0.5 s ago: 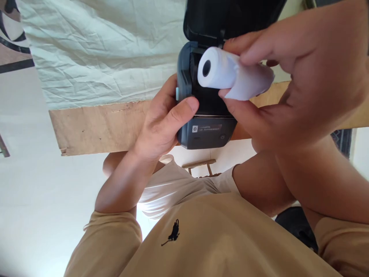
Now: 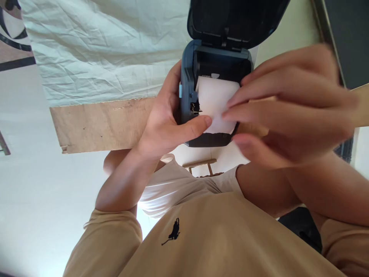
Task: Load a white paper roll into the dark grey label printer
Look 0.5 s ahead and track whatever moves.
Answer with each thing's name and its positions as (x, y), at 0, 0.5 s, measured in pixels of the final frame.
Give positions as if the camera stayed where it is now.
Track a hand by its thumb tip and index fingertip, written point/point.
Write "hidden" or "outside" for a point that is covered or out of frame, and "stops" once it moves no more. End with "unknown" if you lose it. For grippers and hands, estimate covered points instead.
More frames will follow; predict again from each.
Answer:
white paper roll: (218, 100) (223, 124)
left hand: (217, 66)/(209, 29) (211, 115)/(208, 70)

